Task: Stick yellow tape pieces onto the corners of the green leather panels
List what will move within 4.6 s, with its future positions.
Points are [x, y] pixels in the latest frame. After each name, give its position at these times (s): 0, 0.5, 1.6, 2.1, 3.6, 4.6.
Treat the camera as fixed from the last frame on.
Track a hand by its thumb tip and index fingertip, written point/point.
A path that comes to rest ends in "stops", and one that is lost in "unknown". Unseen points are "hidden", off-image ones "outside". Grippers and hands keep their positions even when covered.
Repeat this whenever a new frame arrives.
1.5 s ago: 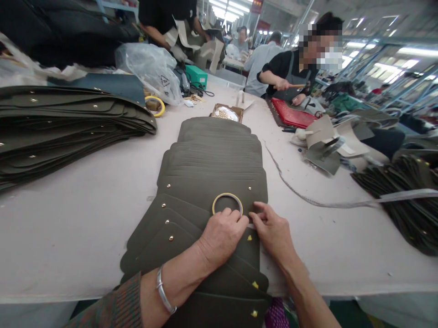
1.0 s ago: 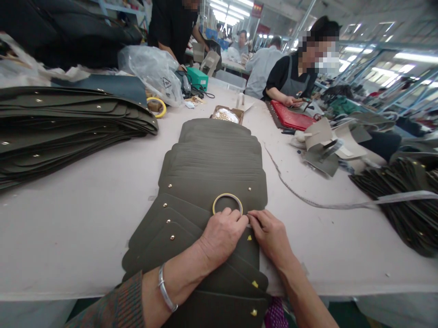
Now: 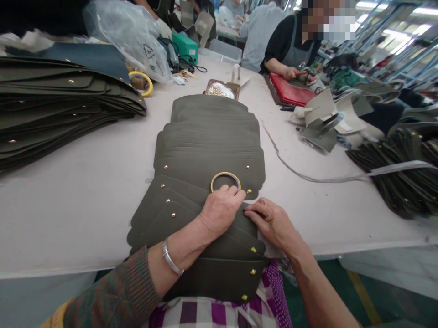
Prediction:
thin yellow tape roll: [225, 185] [226, 184] [223, 182] [218, 178] stops
green leather panel: [207, 179] [207, 179] [209, 179] [205, 182] [193, 204] [193, 204]
left hand: [239, 200]/[238, 202] [237, 198]/[238, 201] [236, 195]/[237, 198] [234, 185]/[233, 189] [235, 187]/[234, 192] [233, 195]/[233, 197]
right hand: [248, 211]/[246, 214] [257, 261]/[255, 256] [266, 190]/[256, 182] [258, 187]/[250, 178] [245, 189]/[241, 191] [243, 177]/[241, 177]

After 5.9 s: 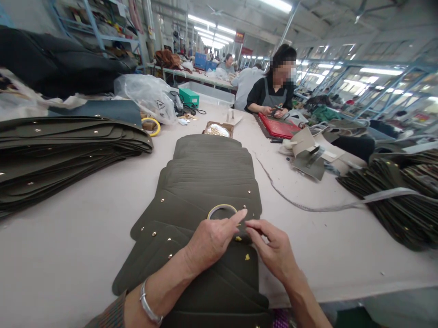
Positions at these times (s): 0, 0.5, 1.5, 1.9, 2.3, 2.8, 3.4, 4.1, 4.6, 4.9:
yellow tape piece: hidden [243, 225] [252, 224] [244, 231] [240, 232] [239, 232] [242, 239] stops
green leather panel: [198, 217] [198, 217] [198, 217] [198, 217] [198, 217] [189, 219] [188, 228] stops
green leather panel: hidden hidden [204, 206] [204, 206] [204, 206] [204, 206] [202, 209] [201, 217] stops
left hand: [238, 230]/[246, 213] [237, 232]/[242, 218] [235, 229]/[233, 231] [235, 233]/[234, 235] [235, 233]/[234, 236] [234, 234]/[235, 237] [235, 231]/[235, 234] [239, 234]/[250, 215] [239, 233]/[244, 230] [240, 230]/[238, 237]
right hand: [250, 230]/[245, 226] [246, 231]/[238, 227] [253, 225]/[252, 229] [250, 235]/[249, 241] [249, 234]/[246, 225] [250, 235]/[246, 238] [247, 226]/[247, 231] [256, 228]/[250, 230] [250, 231]/[244, 236] [246, 227]/[245, 233]

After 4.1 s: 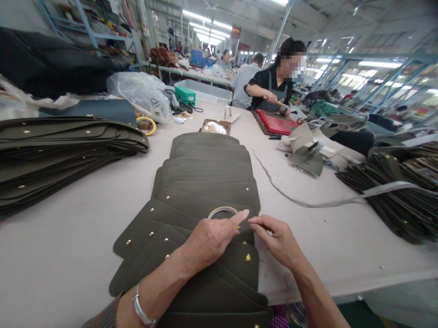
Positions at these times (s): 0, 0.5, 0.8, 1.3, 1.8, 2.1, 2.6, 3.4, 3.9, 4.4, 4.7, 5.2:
thin yellow tape roll: [223, 219] [226, 215] [224, 215] [221, 211] [220, 212] [220, 213] [216, 209] [224, 216] [224, 216] [222, 206] stops
yellow tape piece: hidden [240, 226] [242, 225] [245, 215] [245, 216] [244, 216] [241, 224] [241, 236] stops
yellow tape piece: hidden hidden hidden hidden hidden hidden hidden [239, 223] [242, 224] [251, 216] stops
left hand: [237, 232]/[247, 213] [237, 231]/[242, 228] [238, 228]/[235, 235] [233, 229]/[232, 231] [232, 229]/[232, 232] [231, 229]/[231, 232] [230, 223]/[229, 226] [237, 229]/[244, 212] [237, 225]/[237, 231] [235, 220]/[234, 223] stops
right hand: [254, 226]/[248, 228] [248, 229]/[241, 234] [244, 225]/[243, 231] [247, 215]/[244, 217] [249, 217]/[249, 218] [246, 216]/[243, 219] [243, 222]/[246, 230] [247, 229]/[240, 222] [247, 228]/[241, 229] [252, 214]/[252, 219] [251, 215]/[248, 218] [254, 219]/[251, 222]

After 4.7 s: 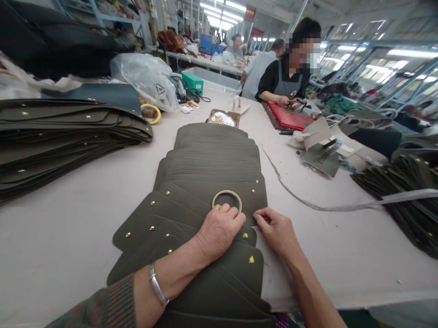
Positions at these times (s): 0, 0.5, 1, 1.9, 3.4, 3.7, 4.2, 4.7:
right hand: [257, 215]/[254, 218] [260, 219]/[257, 222] [253, 215]/[254, 222] [255, 230]/[253, 236] [256, 209]/[254, 211] [254, 208]/[253, 205] [255, 210]/[252, 212] [250, 205]/[257, 204]

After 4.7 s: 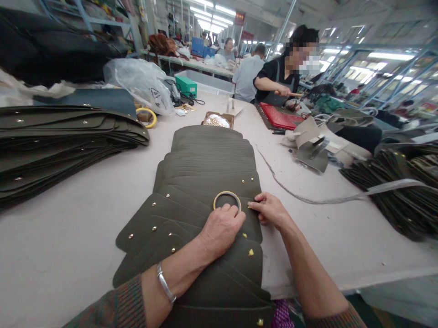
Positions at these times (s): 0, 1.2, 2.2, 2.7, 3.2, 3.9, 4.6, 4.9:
thin yellow tape roll: [227, 204] [230, 208] [223, 200] [222, 201] [222, 200] [220, 199] [229, 204] [224, 203]
yellow tape piece: [249, 204] hidden [247, 223] stops
yellow tape piece: hidden [245, 216] [246, 204] [246, 205] [246, 202] hidden hidden hidden
left hand: [239, 221]/[238, 222] [244, 222]/[249, 208] [238, 216]/[236, 218] [238, 216]/[236, 218] [236, 215]/[235, 217] [232, 211]/[235, 213] [240, 218]/[245, 211] [239, 212]/[238, 218]
right hand: [247, 203]/[254, 201] [251, 220]/[245, 221] [247, 203]/[245, 207] [249, 206]/[249, 210] [247, 200]/[248, 205] [249, 209]/[245, 213] [249, 217]/[245, 219] [246, 213]/[244, 217]

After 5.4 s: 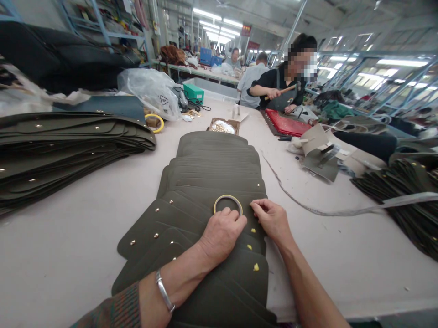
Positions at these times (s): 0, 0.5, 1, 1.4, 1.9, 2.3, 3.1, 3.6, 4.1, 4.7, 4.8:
thin yellow tape roll: [228, 208] [227, 208] [226, 207] [229, 208] [234, 215] [232, 214] [232, 214] [232, 213] [231, 214] [236, 217] [236, 219]
yellow tape piece: hidden hidden hidden hidden [249, 221] [251, 225] [266, 235] [266, 235] [265, 234] [266, 241] [267, 241]
left hand: [240, 225]/[239, 226] [240, 224]/[239, 227] [238, 222]/[239, 226] [241, 220]/[247, 217] [248, 228]/[254, 212] [246, 226]/[245, 230] [244, 233]/[243, 235] [243, 232]/[243, 235] [244, 231]/[243, 234] [247, 231]/[254, 229] [249, 233]/[259, 221]
right hand: [253, 203]/[251, 206] [254, 207]/[253, 209] [250, 205]/[248, 209] [252, 211]/[250, 213] [255, 226]/[249, 227] [256, 229]/[253, 234] [268, 235]/[268, 242] [268, 235]/[269, 233] [268, 234]/[267, 242] [264, 236]/[267, 238] [265, 234]/[267, 237]

